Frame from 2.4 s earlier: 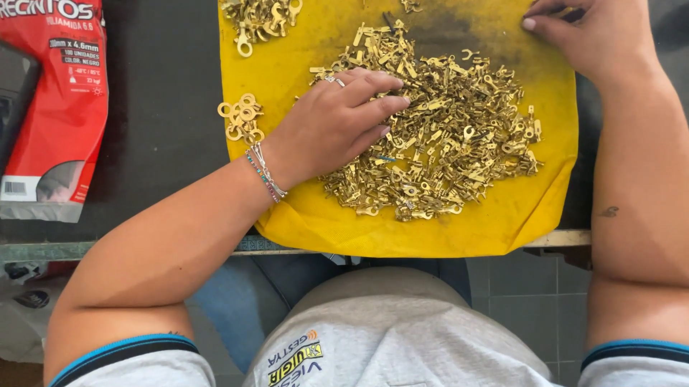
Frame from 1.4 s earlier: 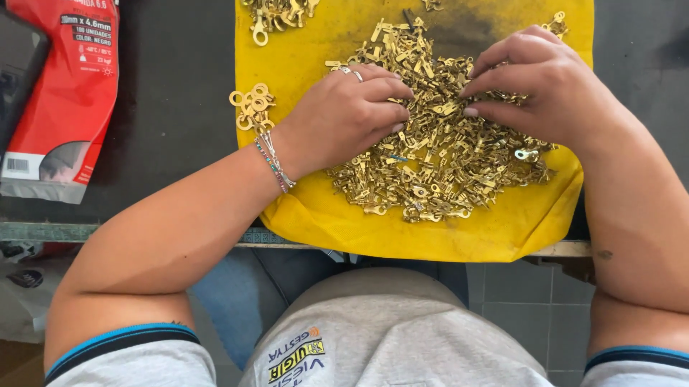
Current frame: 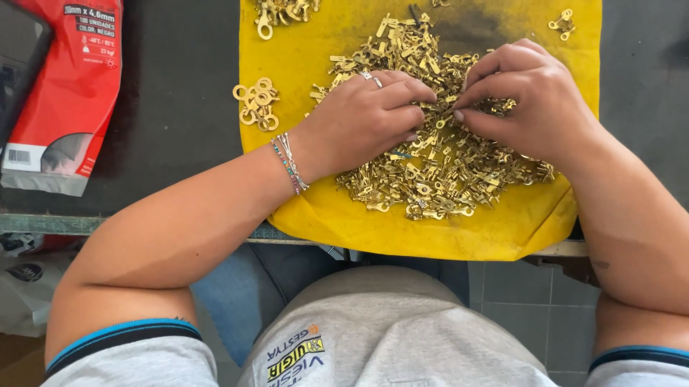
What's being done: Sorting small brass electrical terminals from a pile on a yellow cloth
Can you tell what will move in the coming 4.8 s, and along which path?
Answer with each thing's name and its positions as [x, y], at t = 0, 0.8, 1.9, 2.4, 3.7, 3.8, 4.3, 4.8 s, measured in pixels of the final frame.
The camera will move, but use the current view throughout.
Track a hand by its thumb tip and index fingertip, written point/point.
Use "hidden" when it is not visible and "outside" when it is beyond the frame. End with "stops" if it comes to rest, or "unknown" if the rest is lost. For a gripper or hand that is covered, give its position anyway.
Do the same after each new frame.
small brass ring terminal: hidden hidden hidden [449, 119] [555, 37] [576, 26] [560, 21] hidden
left hand: [417, 126]/[412, 121] [417, 119]/[408, 116] [428, 151]/[431, 144] [427, 151]/[427, 146] [422, 119]/[436, 101] [419, 116]/[433, 101] [415, 110]/[430, 102] [414, 109]/[432, 99]
right hand: [456, 112]/[460, 104] [447, 130]/[450, 118] [445, 145]/[448, 121] [460, 130]/[456, 118] [562, 29]/[575, 28] [585, 27]/[601, 22] [564, 22]/[583, 15] [521, 102]/[515, 77]

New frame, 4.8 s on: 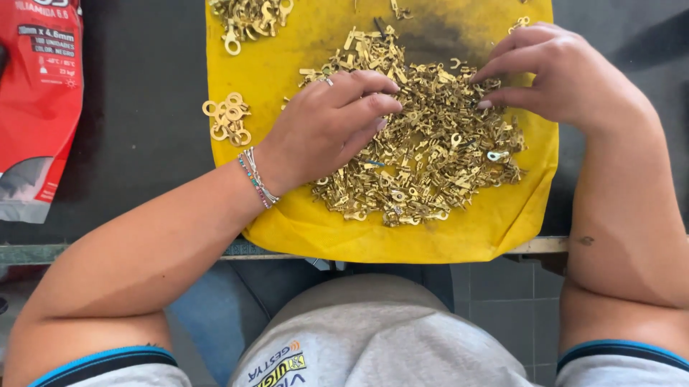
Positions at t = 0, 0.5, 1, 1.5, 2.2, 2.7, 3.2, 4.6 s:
small brass ring terminal: hidden hidden [477, 87] [529, 33] hidden hidden hidden hidden
right hand: [484, 108]/[476, 84] [485, 99]/[484, 86] [486, 95]/[483, 88] [538, 31]/[545, 26] [461, 98]/[459, 89] [466, 94]/[455, 82] [469, 93]/[466, 86] [521, 21]/[528, 14]

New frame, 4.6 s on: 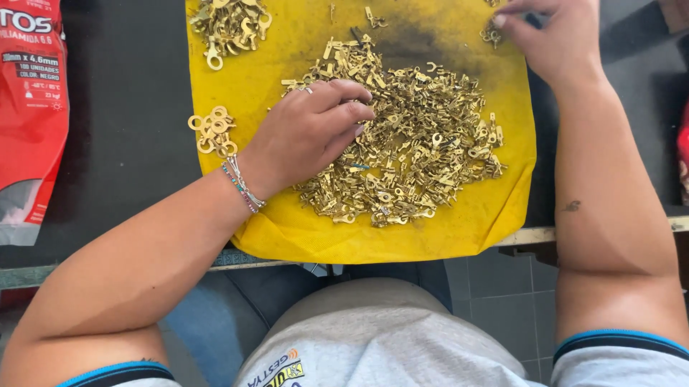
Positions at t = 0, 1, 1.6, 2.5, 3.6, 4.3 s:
left hand: [359, 124]/[368, 116] [364, 148]/[361, 118] [366, 157]/[363, 129] [365, 165]/[382, 116] [366, 160]/[382, 116] [374, 165]/[391, 123]
right hand: [493, 22]/[499, 15] [436, 111]/[419, 84] [445, 135]/[421, 97] [445, 152]/[430, 131] [444, 133]/[443, 129] [424, 114]/[423, 110]

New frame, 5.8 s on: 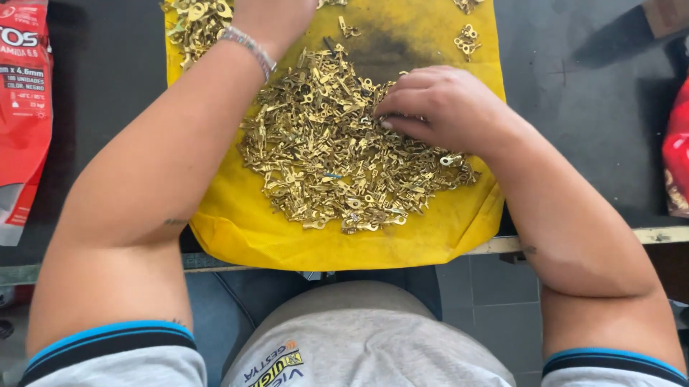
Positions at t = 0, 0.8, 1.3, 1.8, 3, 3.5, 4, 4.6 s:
left hand: [355, 30]/[323, 36] [344, 163]/[362, 123] [367, 177]/[375, 132] [349, 121]/[343, 114] [408, 90]/[397, 88] unknown
right hand: [386, 122]/[378, 108] [454, 168]/[443, 164] [379, 164]/[373, 158] [452, 183]/[430, 173] [416, 87]/[422, 73] [458, 117]/[450, 103] [480, 149]/[461, 127] [474, 137]/[468, 135]

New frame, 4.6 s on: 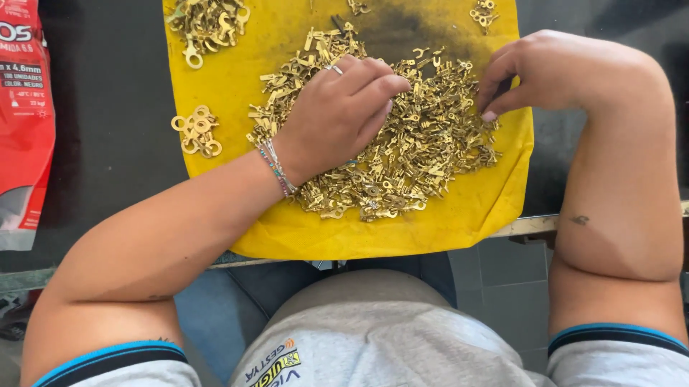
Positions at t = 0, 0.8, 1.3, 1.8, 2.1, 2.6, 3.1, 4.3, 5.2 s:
small brass terminal: hidden [480, 117] [489, 39] hidden hidden hidden hidden hidden hidden
right hand: [490, 119]/[483, 117] [488, 121]/[486, 118] [496, 42]/[497, 36] [495, 62]/[501, 52] [489, 135]/[477, 125] [493, 105]/[486, 100] [493, 121]/[487, 110] [498, 21]/[518, 1] [471, 62]/[468, 57]

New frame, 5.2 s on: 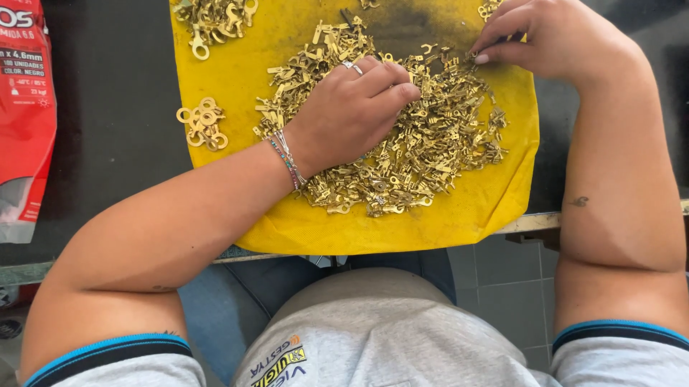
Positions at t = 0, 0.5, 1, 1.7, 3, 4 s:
left hand: [396, 102]/[414, 92] [395, 103]/[413, 92] [394, 104]/[412, 93] [384, 90]/[408, 81] [363, 133]/[372, 109] [403, 107]/[397, 62]

